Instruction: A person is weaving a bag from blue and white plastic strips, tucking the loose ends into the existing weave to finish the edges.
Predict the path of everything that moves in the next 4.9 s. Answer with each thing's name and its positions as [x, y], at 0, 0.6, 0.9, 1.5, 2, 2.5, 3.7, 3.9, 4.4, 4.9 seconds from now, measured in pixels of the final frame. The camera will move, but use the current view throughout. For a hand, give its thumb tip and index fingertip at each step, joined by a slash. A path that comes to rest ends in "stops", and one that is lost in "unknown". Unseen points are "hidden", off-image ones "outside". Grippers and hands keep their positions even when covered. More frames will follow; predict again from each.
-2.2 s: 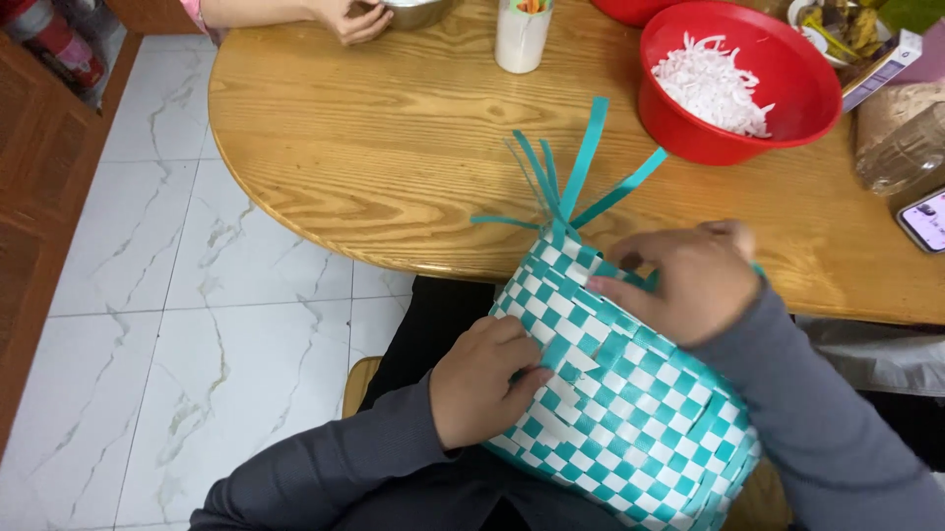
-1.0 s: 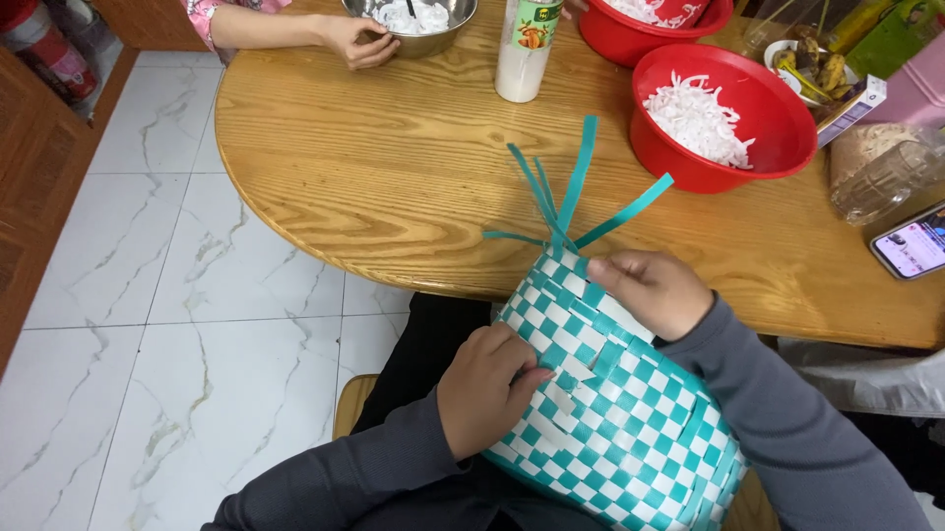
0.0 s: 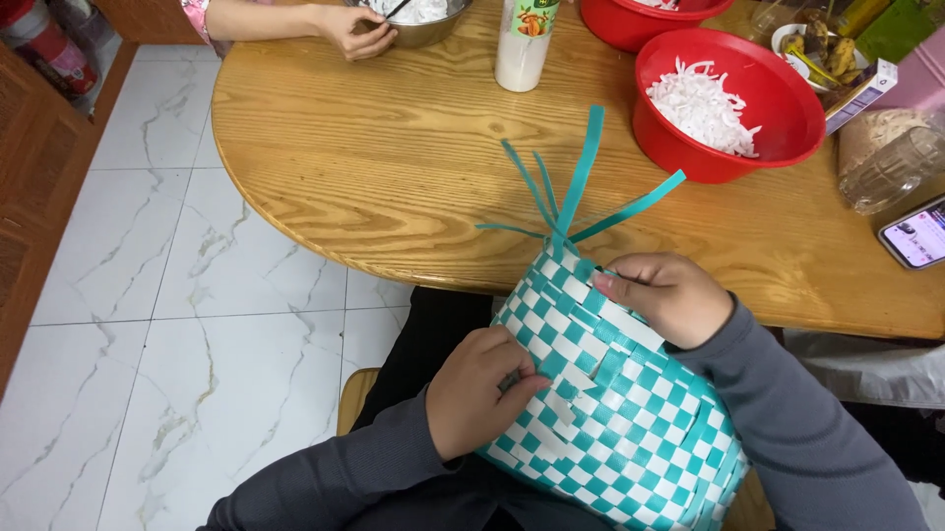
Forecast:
teal and white woven bag: [611, 398] [612, 403] [609, 402] [614, 405] [626, 417] [619, 420] [608, 420] [610, 419] [612, 420] [605, 423]
left hand: [548, 380]/[528, 385] [543, 401]/[525, 400] [543, 400]/[524, 395] [535, 393]/[520, 395] [549, 420]/[529, 421] [550, 427]/[530, 426] [553, 419]/[537, 420] [565, 411]/[569, 411] [570, 393]/[559, 395] [557, 412]/[548, 400]
right hand: [595, 276]/[609, 311] [590, 276]/[600, 300] [612, 253]/[590, 291] [627, 304]/[667, 330] [637, 315]/[663, 349] [629, 314]/[691, 343] [558, 353]/[567, 314] [559, 349]/[569, 317] [556, 352]/[559, 319] [549, 359]/[550, 325]

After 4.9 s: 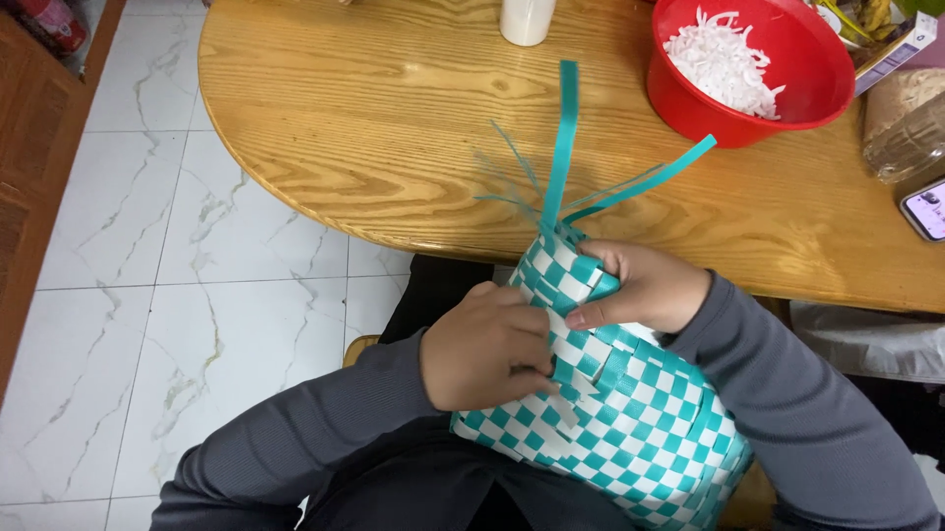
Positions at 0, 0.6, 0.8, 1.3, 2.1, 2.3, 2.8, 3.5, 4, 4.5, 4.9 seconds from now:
teal and white woven bag: [605, 395] [610, 390] [610, 388] [605, 393] [605, 390] [600, 394] [622, 407] [623, 394] [604, 387] [598, 394] [588, 390]
left hand: [556, 383]/[547, 371] [571, 355]/[565, 355] [568, 356]/[560, 361] [558, 376]/[569, 370] [545, 399]/[512, 286] [541, 407]/[513, 293] [542, 439]/[540, 335] [501, 310]/[512, 263] [519, 354]/[499, 284] [516, 393]/[511, 371] [523, 318]/[517, 309]
right hand: [549, 330]/[550, 295] [558, 324]/[551, 287] [556, 322]/[552, 287] [572, 324]/[553, 291] [611, 276]/[614, 281] [612, 287]/[612, 293] [641, 350]/[667, 357] [560, 343]/[549, 288] [554, 333]/[531, 279] [545, 326]/[535, 308] [565, 309]/[543, 321]

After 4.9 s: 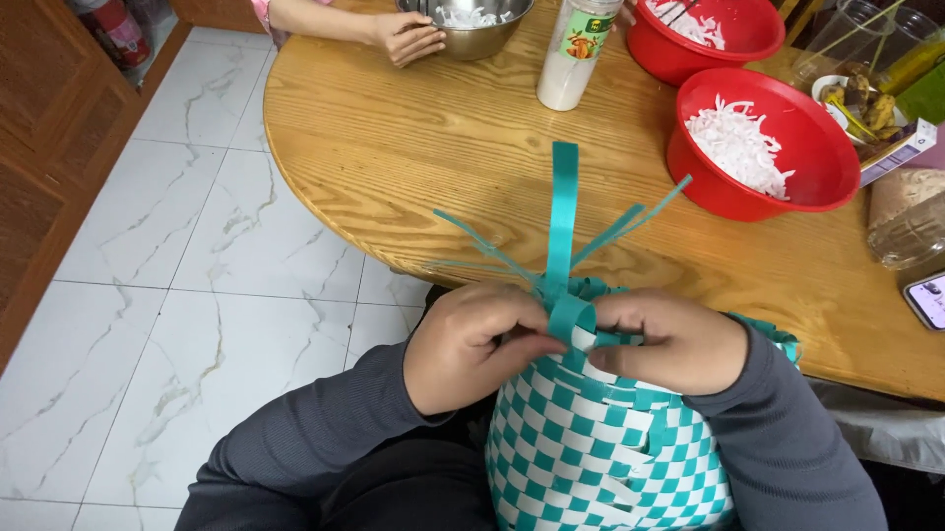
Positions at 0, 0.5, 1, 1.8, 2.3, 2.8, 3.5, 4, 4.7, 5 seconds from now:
left hand: [565, 342]/[560, 333] [546, 359]/[558, 343] [570, 360]/[565, 354] [572, 329]/[560, 337] [564, 333]/[548, 351] [573, 337]/[554, 344] [578, 344]/[558, 346] [574, 374]/[583, 372] [577, 393]/[585, 365] [576, 383]/[579, 372]
right hand: [598, 341]/[575, 351] [590, 347]/[566, 356] [590, 349]/[584, 361] [591, 353]/[594, 356] [575, 341]/[588, 349] [584, 342]/[564, 342] [584, 332]/[572, 339] [590, 338]/[576, 341] [584, 314]/[566, 324] [582, 307]/[568, 319]

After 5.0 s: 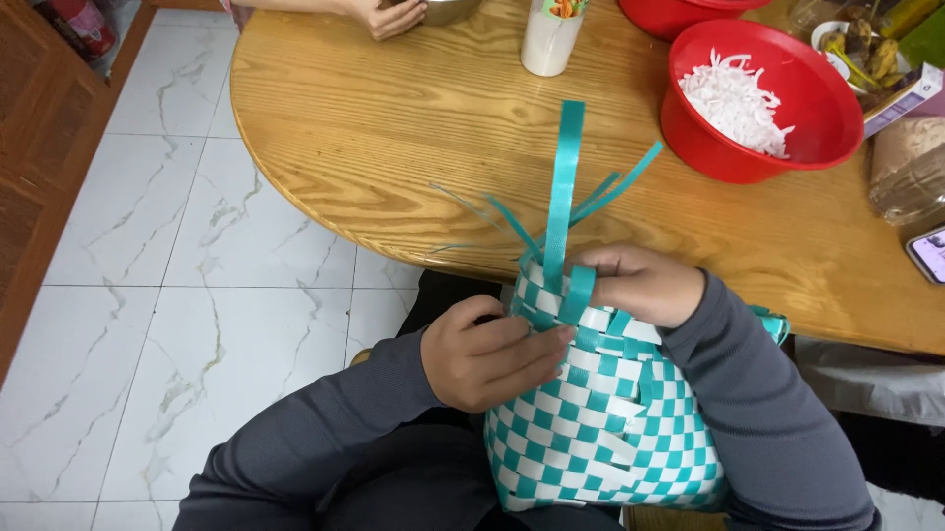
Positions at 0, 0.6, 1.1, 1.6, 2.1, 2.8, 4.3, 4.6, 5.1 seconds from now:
left hand: [565, 368]/[567, 357] [545, 419]/[549, 418] [561, 433]/[531, 402] [555, 411]/[528, 409] [558, 378]/[547, 373] [560, 402]/[539, 380] [593, 355]/[570, 339] [582, 357]/[560, 345] [568, 346]/[547, 356]
right hand: [569, 288]/[556, 301] [571, 283]/[578, 303] [572, 286]/[594, 299] [561, 316]/[583, 319] [551, 311]/[556, 312] [553, 315]/[545, 313] [551, 313]/[552, 315] [549, 312]/[554, 318] [547, 312]/[559, 322]

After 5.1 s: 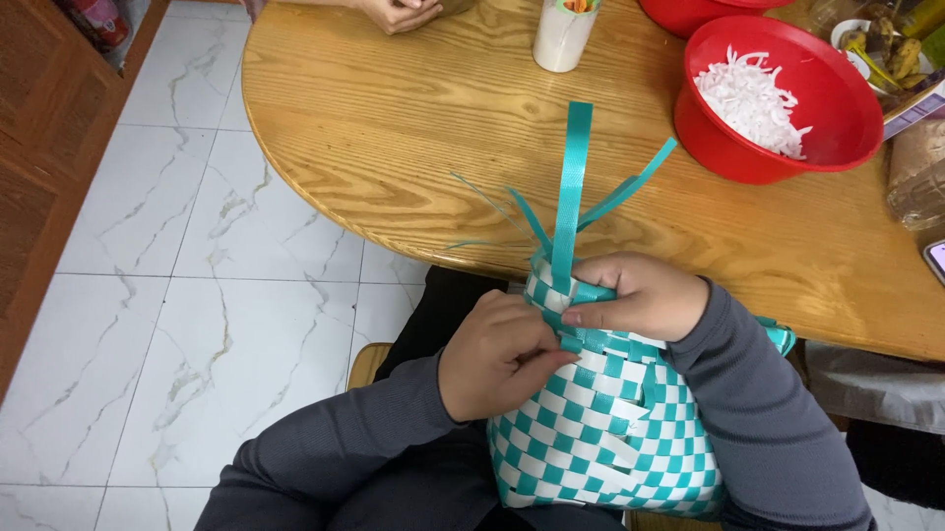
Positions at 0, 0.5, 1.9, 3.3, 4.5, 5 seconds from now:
left hand: [576, 348]/[554, 357] [570, 338]/[553, 350] [574, 398]/[564, 391] [553, 410]/[531, 380] [558, 374]/[564, 376] [555, 365]/[549, 371]
right hand: [555, 312]/[567, 322] [558, 311]/[571, 318] [568, 319]/[562, 319] [568, 270]/[602, 304] [573, 270]/[579, 301] [565, 267]/[580, 304]

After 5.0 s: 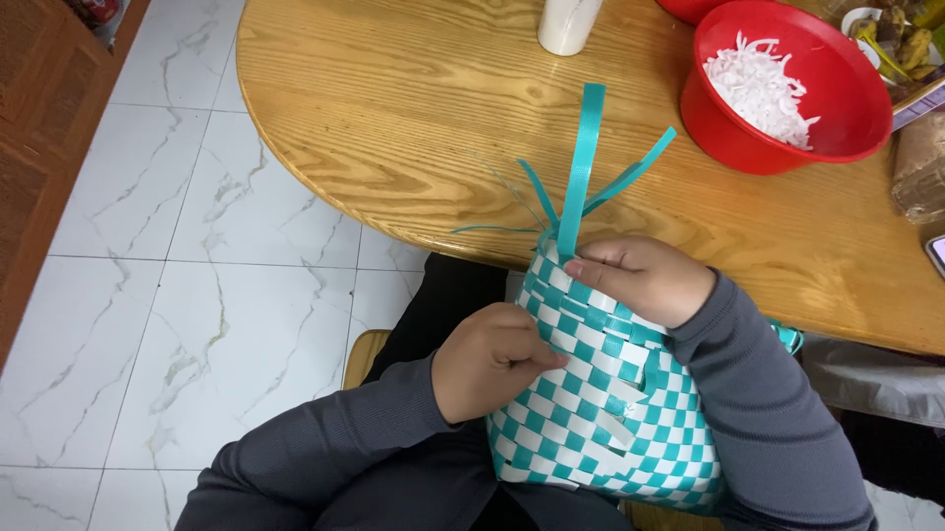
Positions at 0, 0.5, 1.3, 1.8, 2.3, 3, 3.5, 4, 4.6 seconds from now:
left hand: [561, 356]/[554, 362] [566, 368]/[561, 368] [560, 348]/[558, 356] [565, 340]/[555, 343] [564, 344]/[553, 349] [555, 361]/[564, 360] [558, 342]/[568, 344] [563, 346]/[564, 349] [573, 342]/[571, 350]
right hand: [572, 258]/[585, 295] [567, 262]/[584, 299] [562, 263]/[568, 289] [568, 261]/[570, 287] [576, 255]/[577, 279] [577, 256]/[575, 280] [575, 248]/[575, 276] [574, 253]/[577, 276] [577, 247]/[563, 267]

